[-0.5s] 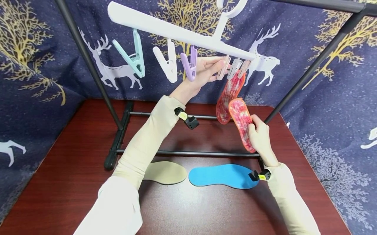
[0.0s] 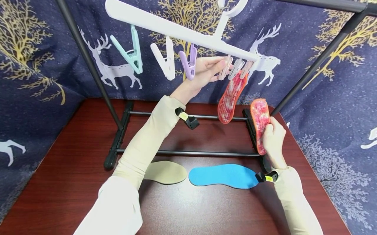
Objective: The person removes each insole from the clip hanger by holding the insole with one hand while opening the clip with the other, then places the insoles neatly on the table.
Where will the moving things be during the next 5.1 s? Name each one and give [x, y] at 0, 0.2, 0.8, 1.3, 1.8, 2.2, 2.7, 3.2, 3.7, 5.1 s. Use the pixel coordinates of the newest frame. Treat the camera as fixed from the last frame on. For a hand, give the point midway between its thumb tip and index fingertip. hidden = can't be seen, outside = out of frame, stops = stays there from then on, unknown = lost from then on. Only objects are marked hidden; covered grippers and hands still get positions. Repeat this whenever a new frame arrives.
red patterned insole: [261, 126] [269, 126] [293, 133] [279, 140] [273, 145] [273, 147] [277, 148] stops
red patterned insole: [230, 97] [230, 97] [230, 97] [230, 97] [230, 97] [230, 97] [230, 97] [256, 125] [254, 126] [235, 147]
left hand: [228, 58] [230, 59] [236, 63] [239, 62] [237, 63] [236, 68] [236, 70] [238, 71] [232, 70] [273, 97]
right hand: [268, 126] [277, 126] [301, 128] [285, 132] [277, 135] [278, 136] [266, 126] [256, 112] [249, 116] [244, 122]

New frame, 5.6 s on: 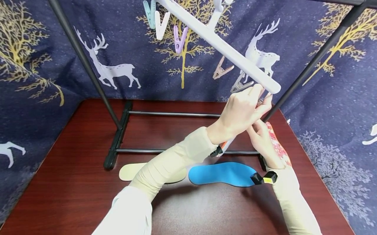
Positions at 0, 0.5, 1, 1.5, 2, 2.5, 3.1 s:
white clip hanger with pastel clips: [209, 35] [208, 35] [210, 37] [211, 37] [211, 36] [212, 36] [225, 41]
red patterned insole: [230, 142] [232, 141] [274, 125] [296, 127] [295, 137] [294, 140] [288, 143]
left hand: [265, 97] [266, 96] [272, 93] [272, 91] [270, 89] [264, 89] [260, 91]
right hand: [243, 120] [242, 123] [278, 116] [302, 117] [305, 124] [302, 131] [295, 136]

